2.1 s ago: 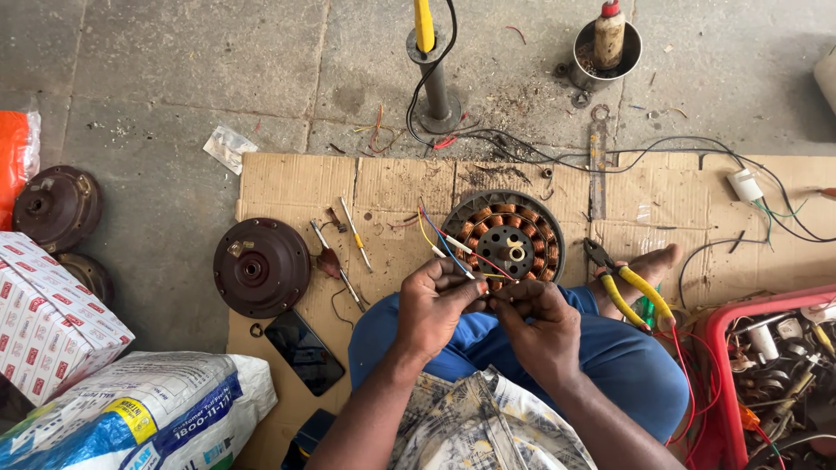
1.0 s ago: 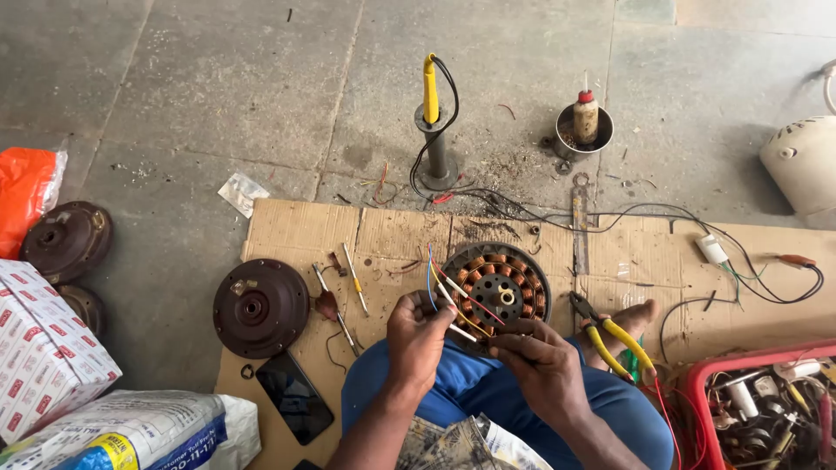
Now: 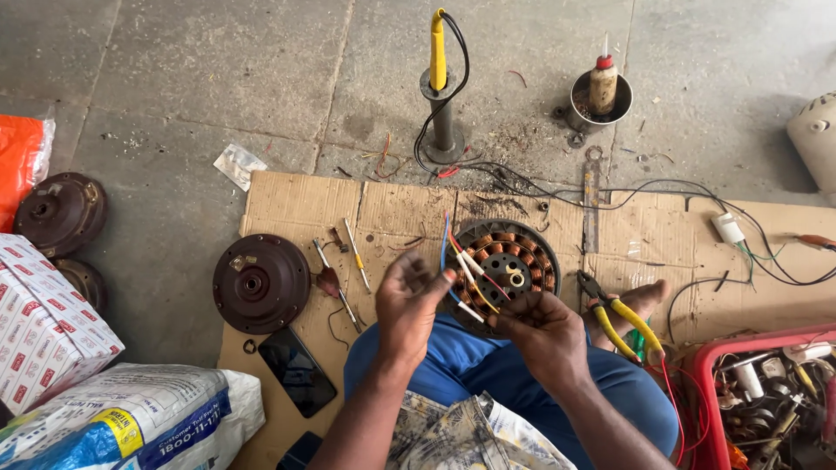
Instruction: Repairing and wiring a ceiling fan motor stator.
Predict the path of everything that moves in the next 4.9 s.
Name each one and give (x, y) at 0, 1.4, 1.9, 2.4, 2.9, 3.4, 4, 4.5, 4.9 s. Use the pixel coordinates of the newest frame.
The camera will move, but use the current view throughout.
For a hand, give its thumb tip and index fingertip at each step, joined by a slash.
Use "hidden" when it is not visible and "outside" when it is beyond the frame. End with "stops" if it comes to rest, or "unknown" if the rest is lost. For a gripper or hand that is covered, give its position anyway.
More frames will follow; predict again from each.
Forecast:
red, yellow and blue lead wires with white sleeves: (460, 261) (477, 256) (463, 256) (458, 258) stops
left hand: (450, 277)/(438, 260) (474, 271)/(459, 234) (476, 274)/(460, 246) (479, 278)/(459, 259) (482, 287)/(462, 269) (483, 289)/(461, 270) (488, 292)/(463, 273) (486, 293)/(448, 262) (489, 295)/(446, 257)

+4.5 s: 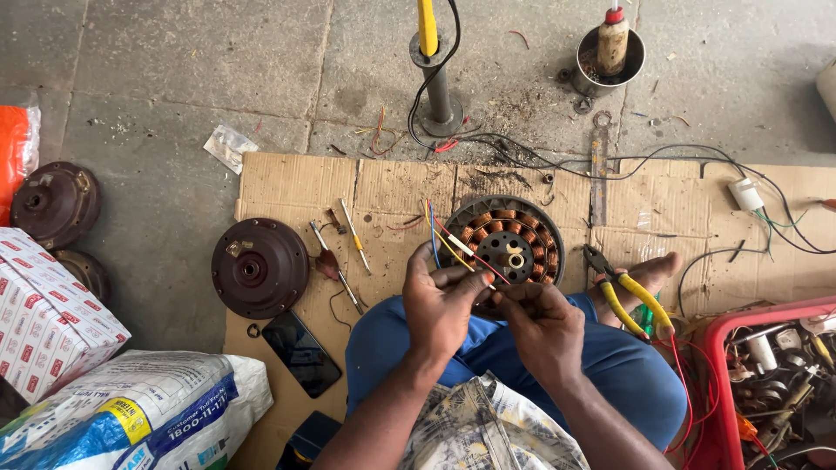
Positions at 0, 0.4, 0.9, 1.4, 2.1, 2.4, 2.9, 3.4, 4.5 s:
left hand: (483, 274)/(444, 242) (487, 275)/(441, 237) (487, 275)/(443, 237) (487, 276)/(445, 240) (489, 279)/(445, 241) (492, 280)/(449, 239) (473, 259)/(447, 231) (463, 246)/(440, 232) (469, 259)/(473, 249)
right hand: (502, 299)/(507, 295) (501, 305)/(509, 298) (500, 301)/(510, 294) (501, 300)/(509, 295) (511, 305)/(521, 298) (513, 304)/(526, 297) (515, 295)/(517, 283) (510, 305)/(510, 296) (510, 295)/(512, 283)

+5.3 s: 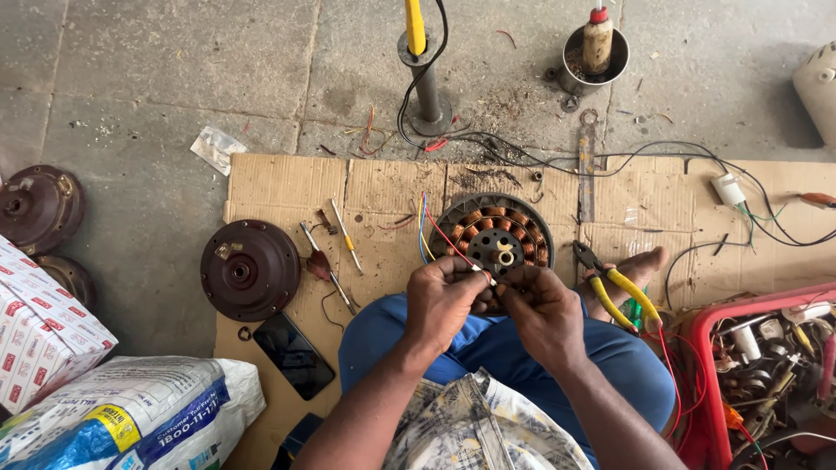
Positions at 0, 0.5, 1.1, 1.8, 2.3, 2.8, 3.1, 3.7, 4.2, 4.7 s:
red, yellow and blue lead wires with white sleeves: (441, 242) (439, 242) (445, 236) (465, 232) (448, 232) stops
left hand: (486, 273)/(487, 272) (483, 271)/(480, 271) (488, 275)/(488, 272) (496, 278)/(497, 269) (477, 254)/(478, 248) (481, 265)/(480, 252) (489, 275)/(484, 258) (488, 272)/(480, 259) (483, 271)/(474, 256) (491, 268)/(481, 251)

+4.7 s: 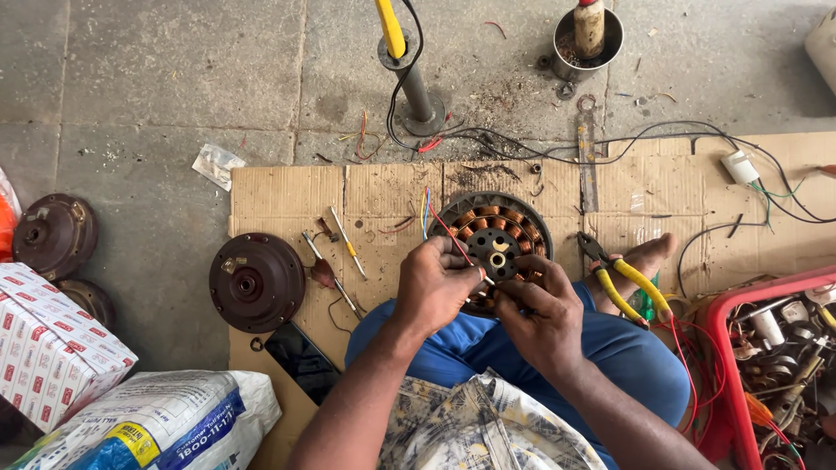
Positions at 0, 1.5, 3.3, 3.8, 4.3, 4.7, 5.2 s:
red, yellow and blue lead wires with white sleeves: (440, 231) (443, 234) (446, 234) (446, 234) (446, 234) (451, 235) (457, 282)
left hand: (482, 269)/(471, 253) (486, 274)/(488, 268) (254, 419)/(251, 400) unknown
right hand: (503, 296)/(503, 282) (495, 295)/(495, 279) (632, 360)/(618, 351) (633, 360)/(618, 352) (630, 358)/(617, 352) (633, 364)/(619, 355) (574, 348)/(564, 322)

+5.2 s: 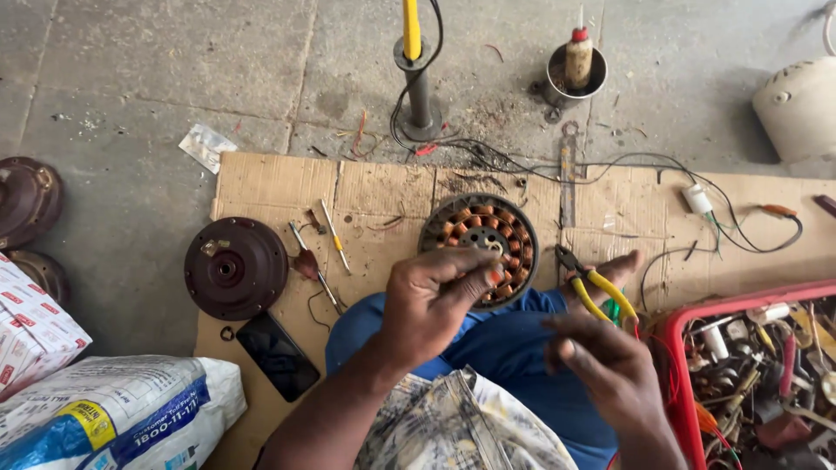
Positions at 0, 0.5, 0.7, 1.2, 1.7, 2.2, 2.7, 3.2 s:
red, yellow and blue lead wires with white sleeves: (470, 269) (511, 305) (521, 305) (516, 314) (496, 277) (491, 286) (492, 290) (494, 282)
left hand: (490, 270)/(491, 253) (528, 311)/(531, 293) (532, 309)/(535, 293) (519, 318)/(529, 308) (514, 283)/(509, 282) (507, 288)/(507, 289) (509, 293)/(509, 291) (505, 286)/(508, 286)
right hand: (567, 345)/(557, 321) (544, 324)/(542, 302) (547, 322)/(551, 309) (537, 333)/(544, 324) (524, 288)/(522, 282) (524, 302)/(529, 272) (526, 299)/(531, 293) (528, 311)/(530, 279)

